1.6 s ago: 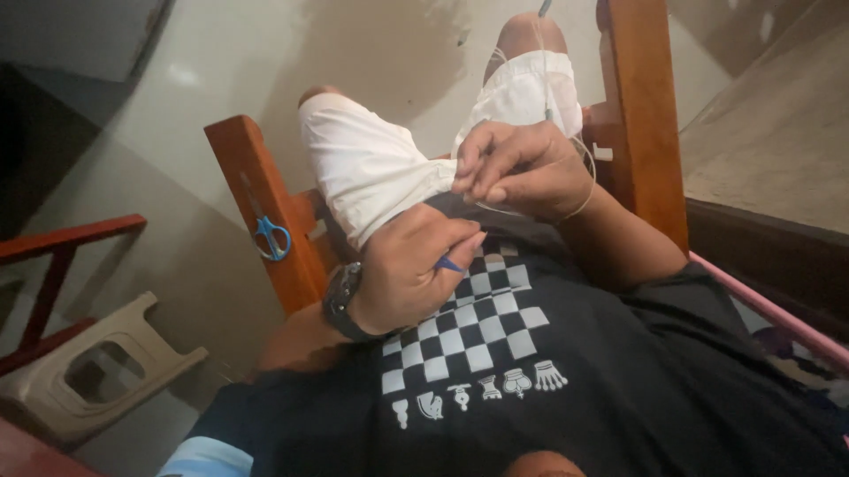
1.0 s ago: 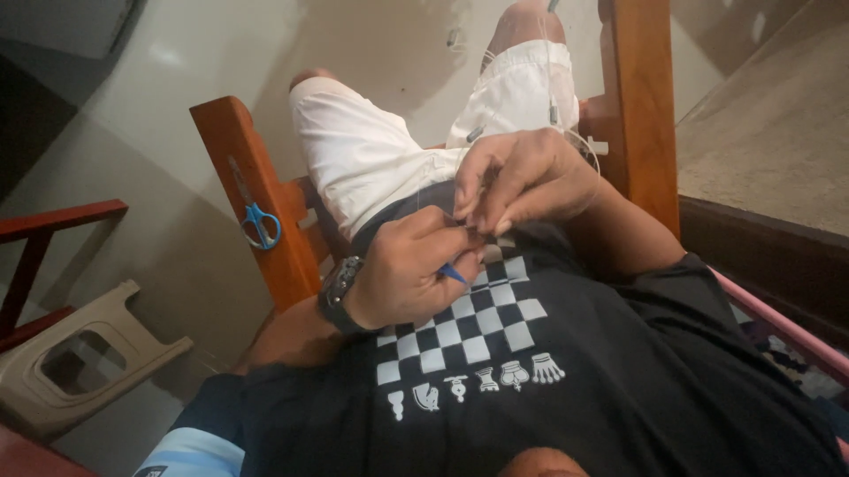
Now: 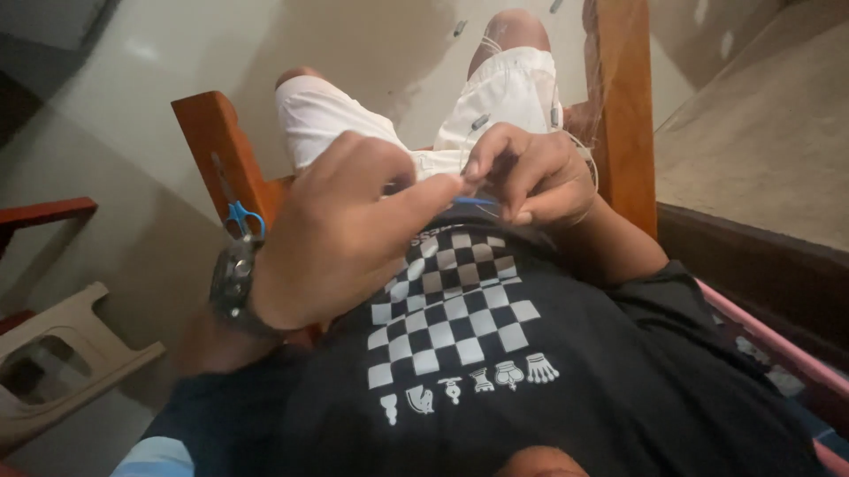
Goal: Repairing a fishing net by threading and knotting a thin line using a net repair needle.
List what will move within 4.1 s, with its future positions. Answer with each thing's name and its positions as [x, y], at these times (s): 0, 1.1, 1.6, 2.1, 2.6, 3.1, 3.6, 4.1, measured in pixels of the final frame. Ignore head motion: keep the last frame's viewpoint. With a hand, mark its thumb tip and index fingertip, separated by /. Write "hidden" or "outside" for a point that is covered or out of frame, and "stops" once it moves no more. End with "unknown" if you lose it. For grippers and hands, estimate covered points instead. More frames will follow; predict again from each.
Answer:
blue netting needle: [458, 200] [472, 194] [457, 142] [453, 203] [450, 256] [469, 262] [468, 241] [434, 215]
fishing net with white cord and sinkers: [547, 126] [554, 119] [537, 99] [480, 102] [481, 116] stops
left hand: [409, 182]/[446, 179] [470, 196]/[481, 197] [498, 202]/[524, 194] [521, 289]/[549, 285] [466, 239]/[448, 209] [477, 254]/[451, 233] [466, 214]/[441, 200] [425, 187]/[407, 140]
right hand: [515, 219]/[505, 218] [509, 212]/[506, 215] [485, 176]/[475, 173] [503, 146]/[499, 150] [508, 154]/[508, 157] [511, 157]/[508, 158] [509, 163]/[508, 167] [513, 168]/[510, 168]

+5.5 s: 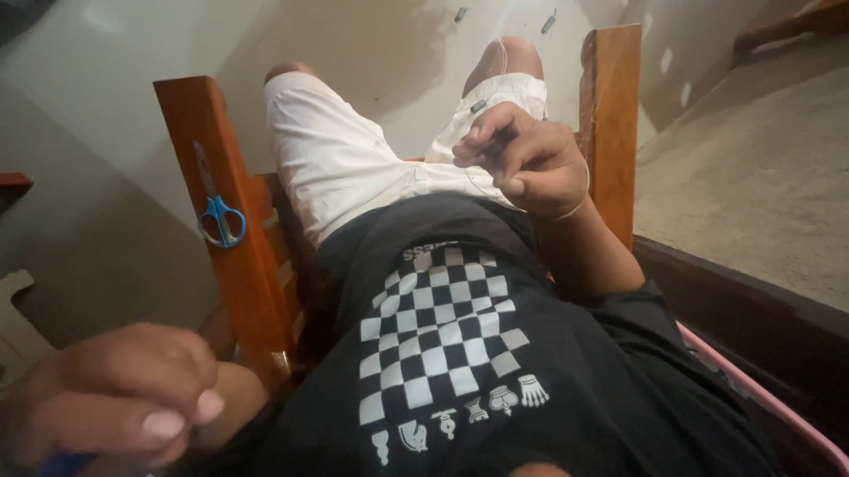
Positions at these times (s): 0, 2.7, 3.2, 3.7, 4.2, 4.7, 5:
blue netting needle: [64, 465] hidden hidden hidden hidden [153, 460] [235, 317]
fishing net with white cord and sinkers: [504, 126] [504, 118] [508, 122] [511, 121] [516, 121] [546, 132] [544, 131]
right hand: [503, 184]/[498, 187] [504, 182]/[494, 181] [507, 180]/[500, 182] [547, 186]/[502, 159] [517, 176]/[505, 178] [514, 180]/[496, 178] [513, 180]/[499, 175]

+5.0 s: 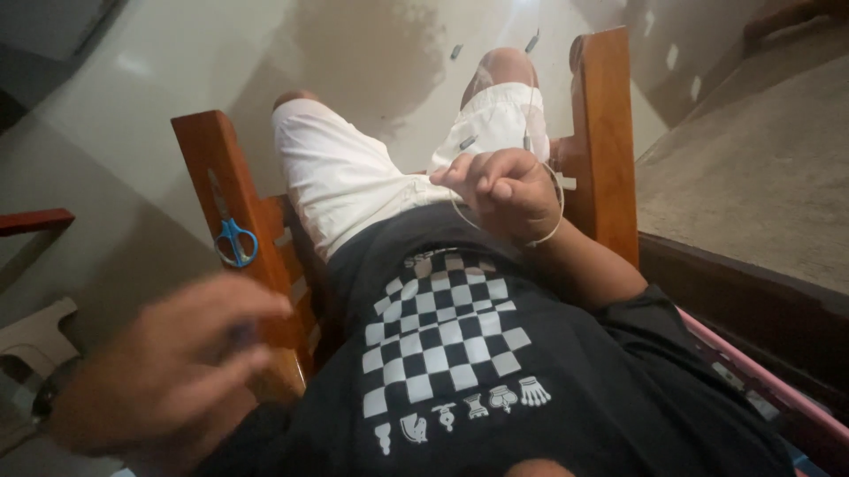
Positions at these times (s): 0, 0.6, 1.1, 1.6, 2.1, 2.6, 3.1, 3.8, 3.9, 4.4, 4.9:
blue netting needle: [241, 335] [439, 152] [472, 166] [478, 175] [496, 203] [519, 292] [458, 318] [478, 368] [476, 369] [472, 270] [465, 236]
fishing net with white cord and sinkers: [520, 143] [518, 144] [528, 147] [528, 147] [522, 140] [483, 144] [483, 132] stops
left hand: [264, 366]/[290, 316] [404, 132]/[418, 141] [446, 145]/[452, 160] [444, 146]/[450, 161] [509, 210]/[524, 196] [527, 341]/[544, 337] [459, 293]/[470, 257] [487, 366]/[502, 342] [485, 363]/[498, 338] [475, 248]/[482, 231] [463, 207]/[468, 171]
right hand: [495, 191]/[480, 188] [506, 200]/[489, 194] [507, 204]/[495, 201] [502, 208]/[491, 200] [496, 193]/[490, 201] [500, 179]/[493, 178] [495, 170]/[485, 172] [503, 158]/[494, 154] [504, 156]/[495, 155] [496, 166]/[495, 171] [502, 179]/[497, 176]

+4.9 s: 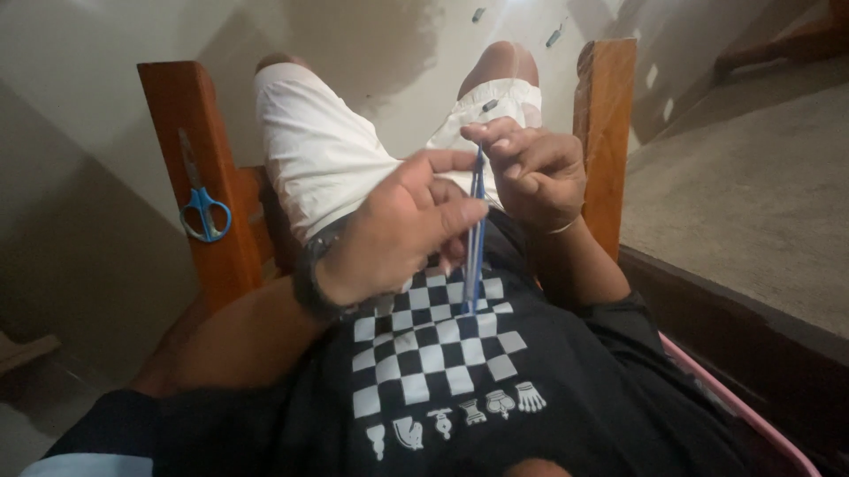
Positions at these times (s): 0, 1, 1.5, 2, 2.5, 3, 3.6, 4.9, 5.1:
blue netting needle: [475, 236] [372, 217] [244, 410] [335, 286] [345, 351] [339, 382] [317, 393] [436, 183] [441, 183]
fishing net with white cord and sinkers: [507, 122] [498, 128] [496, 125] [499, 123] [492, 122] [491, 122] [488, 124] [541, 145] [546, 146]
left hand: [479, 206]/[483, 167] [359, 238]/[358, 217] [294, 414]/[325, 385] [359, 288]/[373, 276] [362, 351]/[367, 348] [355, 377]/[342, 384] [324, 400]/[325, 404] [489, 194]/[508, 177] [496, 192]/[501, 193]
right hand: [519, 180]/[516, 176] [495, 180]/[491, 176] [489, 179]/[481, 181] [498, 174]/[489, 173] [498, 174]/[487, 172] [494, 171]/[485, 169] [487, 188]/[477, 190] [502, 221]/[487, 221] [501, 221]/[487, 220]

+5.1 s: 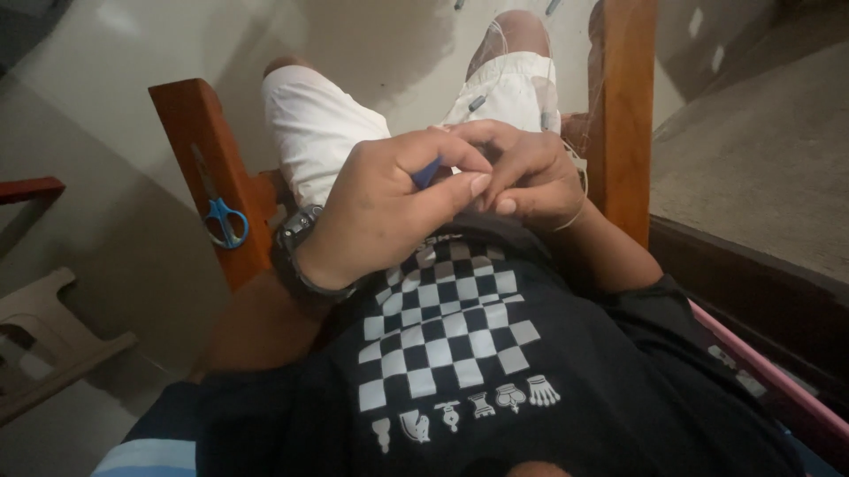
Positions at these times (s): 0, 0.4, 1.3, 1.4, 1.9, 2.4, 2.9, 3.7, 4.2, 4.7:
blue netting needle: [426, 174] [422, 182] [424, 211] [424, 217] [438, 226] [451, 232] [415, 246] hidden hidden hidden
fishing net with white cord and sinkers: [537, 122] [536, 122] [529, 119] [527, 118] [526, 124] [530, 125] [540, 121] [506, 100] [486, 103] [507, 105]
left hand: [484, 178]/[490, 178] [474, 187]/[484, 190] [466, 200]/[469, 205] [466, 203]/[469, 207] [463, 210]/[468, 219] [464, 220]/[453, 231] [433, 248]/[450, 195] [400, 280]/[445, 249] [431, 128]/[434, 132] [494, 131]/[507, 124]
right hand: [500, 207]/[483, 207] [500, 203]/[489, 210] [480, 192]/[472, 179] [481, 188]/[474, 178] [486, 200]/[468, 185] [475, 195]/[465, 186] [485, 185]/[480, 179] [498, 156]/[488, 149] [495, 125]/[494, 121] [499, 150]/[490, 146]

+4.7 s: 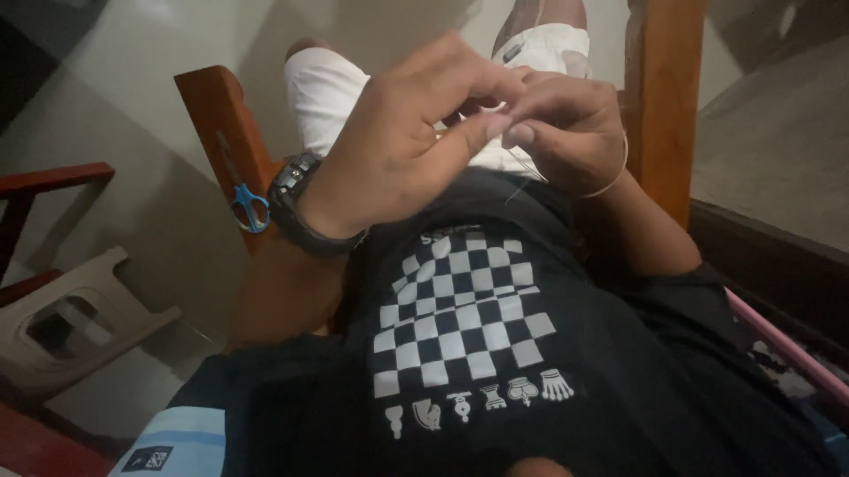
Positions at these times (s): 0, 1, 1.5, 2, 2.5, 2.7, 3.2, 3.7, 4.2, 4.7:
blue netting needle: hidden hidden hidden hidden [511, 264] [505, 209] [487, 190] hidden hidden hidden
fishing net with white cord and sinkers: [524, 86] [464, 63] [490, 71] [514, 80] [538, 87] [541, 88] [541, 99] [538, 103] [556, 95] [548, 104]
left hand: [507, 116]/[521, 108] [428, 86]/[416, 95] [364, 138]/[358, 141] [578, 249]/[595, 270] [507, 249]/[504, 243] [503, 255]/[509, 242] [470, 222]/[477, 213] [457, 170]/[463, 157] [520, 144]/[516, 143] [484, 163]/[485, 166]
right hand: [516, 134]/[507, 131] [489, 94]/[476, 93] unknown

